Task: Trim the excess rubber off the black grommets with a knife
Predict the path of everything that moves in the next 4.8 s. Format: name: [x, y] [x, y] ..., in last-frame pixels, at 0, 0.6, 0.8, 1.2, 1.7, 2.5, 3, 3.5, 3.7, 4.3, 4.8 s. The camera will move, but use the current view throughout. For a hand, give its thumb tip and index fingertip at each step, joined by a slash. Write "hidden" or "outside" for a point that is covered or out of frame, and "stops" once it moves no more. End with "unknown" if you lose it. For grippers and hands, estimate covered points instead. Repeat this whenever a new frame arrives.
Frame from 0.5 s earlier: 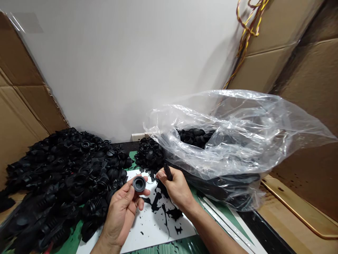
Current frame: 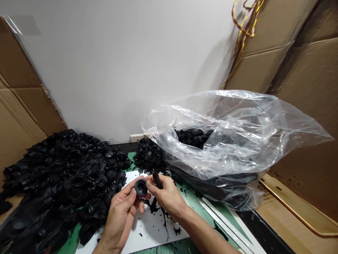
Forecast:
black craft knife: [157, 180] [159, 179] [162, 178] [162, 180] [159, 184] [163, 178] [165, 177] [164, 177] [165, 177] [159, 185] [163, 180]
black ribbed rubber grommet: [141, 188] [145, 189] [147, 192] [148, 193] [150, 199] [149, 189] [146, 189] [147, 189] [141, 189] [141, 191] [144, 191]
left hand: [139, 186]/[143, 177] [145, 188]/[137, 189] [145, 190]/[142, 192] [143, 194]/[146, 196] [144, 197]/[147, 204] [132, 185]/[133, 194] [141, 199]/[138, 179] [144, 196]/[144, 184] [141, 196]/[139, 184] [144, 196]/[142, 184] [145, 195]/[142, 185]
right hand: [144, 181]/[144, 185] [146, 185]/[148, 184] [147, 185]/[149, 182] [149, 186]/[150, 183] [149, 194]/[147, 191] [148, 185]/[149, 184] [147, 182]/[148, 183] [147, 182]/[149, 182] [147, 180]/[149, 181] [142, 191]/[146, 193] [147, 187]/[154, 192]

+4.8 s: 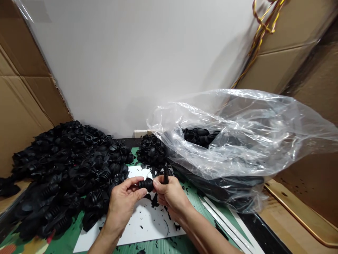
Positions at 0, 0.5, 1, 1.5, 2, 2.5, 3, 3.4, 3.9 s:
black craft knife: [166, 176] [167, 174] [166, 175] [164, 175] [163, 178] [165, 176] [166, 175] [164, 175] [172, 167]
right hand: [150, 181]/[157, 186] [150, 180]/[158, 185] [150, 181]/[159, 185] [148, 179]/[152, 185] [148, 184]/[150, 185] [149, 180]/[156, 186] [150, 180]/[157, 187] [149, 181]/[157, 187] [161, 167]/[159, 171]

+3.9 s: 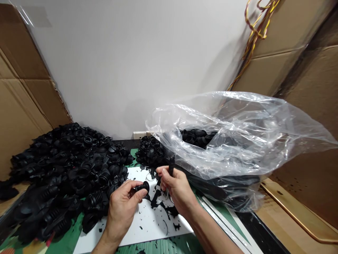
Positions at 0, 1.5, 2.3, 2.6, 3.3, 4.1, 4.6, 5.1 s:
black craft knife: [171, 168] [168, 176] [177, 165] [171, 173] [178, 177] [171, 167] [173, 173] [168, 177]
left hand: [145, 189]/[144, 185] [145, 190]/[146, 191] [146, 192]/[146, 191] [146, 191]/[146, 193] [148, 193]/[148, 195] [145, 190]/[143, 185] [144, 190]/[143, 190] [146, 190]/[145, 191]
right hand: [159, 167]/[158, 172] [149, 184]/[152, 184] [164, 165]/[164, 173] [153, 180]/[155, 182] [158, 177]/[157, 183] [160, 169]/[158, 173] [161, 175]/[153, 177] [150, 185]/[151, 184]

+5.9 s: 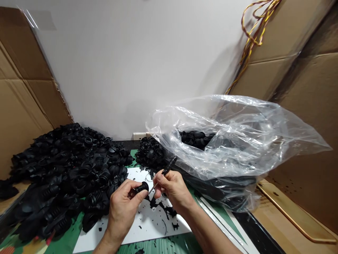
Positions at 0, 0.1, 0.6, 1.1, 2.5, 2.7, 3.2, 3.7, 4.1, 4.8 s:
black craft knife: [167, 170] [169, 167] [160, 168] [198, 139] [173, 164] [178, 168] [169, 174] [172, 168] [179, 163] [157, 177]
left hand: [145, 190]/[143, 188] [145, 189]/[143, 187] [144, 188]/[141, 183] [139, 185]/[137, 178] [143, 185]/[139, 185] [144, 187]/[139, 188] [146, 186]/[140, 187] [147, 186]/[140, 190] [144, 184]/[138, 185] [150, 193]/[148, 181]
right hand: [155, 172]/[154, 183] [158, 170]/[156, 179] [154, 174]/[152, 178] [192, 138]/[186, 140] [166, 166]/[161, 171] [163, 169]/[162, 171] [153, 176]/[154, 176] [165, 167]/[162, 171] [168, 165]/[165, 168] [154, 182]/[154, 186]

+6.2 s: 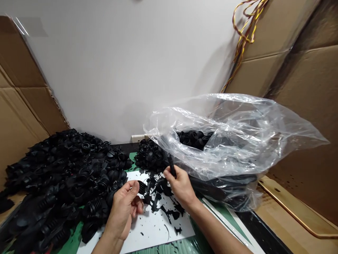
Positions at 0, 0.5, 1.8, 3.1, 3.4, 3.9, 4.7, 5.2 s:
black craft knife: [172, 168] [152, 191] [159, 185] [163, 182] [160, 183] [161, 179] [178, 171] [170, 178]
left hand: [141, 180]/[140, 187] [142, 181]/[145, 193] [137, 181]/[140, 182] [145, 189]/[142, 184] [143, 189]/[141, 186] [147, 189]/[144, 185] [145, 191]/[143, 189] [145, 192]/[145, 190]
right hand: [164, 170]/[166, 175] [146, 189]/[143, 196] [148, 188]/[150, 192] [146, 191]/[152, 196] [143, 192]/[148, 197] [148, 185]/[154, 193] [166, 172]/[165, 179] [151, 187]/[154, 186]

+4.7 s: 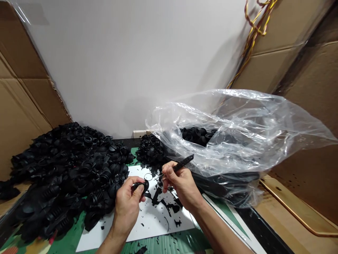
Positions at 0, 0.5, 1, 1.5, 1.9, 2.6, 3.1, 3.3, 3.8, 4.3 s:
black craft knife: [179, 166] [171, 172] [173, 175] [171, 174] [170, 175] [168, 198] [181, 170] [180, 168] [178, 165] [168, 170]
black ribbed rubber grommet: [142, 186] [142, 188] [144, 189] [145, 189] [144, 189] [145, 192] [148, 189] [147, 188] [143, 181] [139, 181]
left hand: [146, 184]/[144, 182] [145, 185]/[145, 184] [147, 187]/[147, 186] [150, 188]/[150, 185] [151, 189]/[151, 185] [153, 193]/[153, 190] [150, 192]/[151, 185] [149, 191]/[150, 184] [142, 178]/[144, 175] [133, 174]/[144, 172]
right hand: [167, 166]/[166, 173] [152, 180]/[155, 180] [157, 176]/[159, 180] [153, 182]/[155, 182] [152, 182]/[155, 183] [156, 186]/[151, 191] [162, 175]/[162, 176] [163, 173]/[163, 174] [163, 170]/[163, 171] [155, 179]/[153, 180]

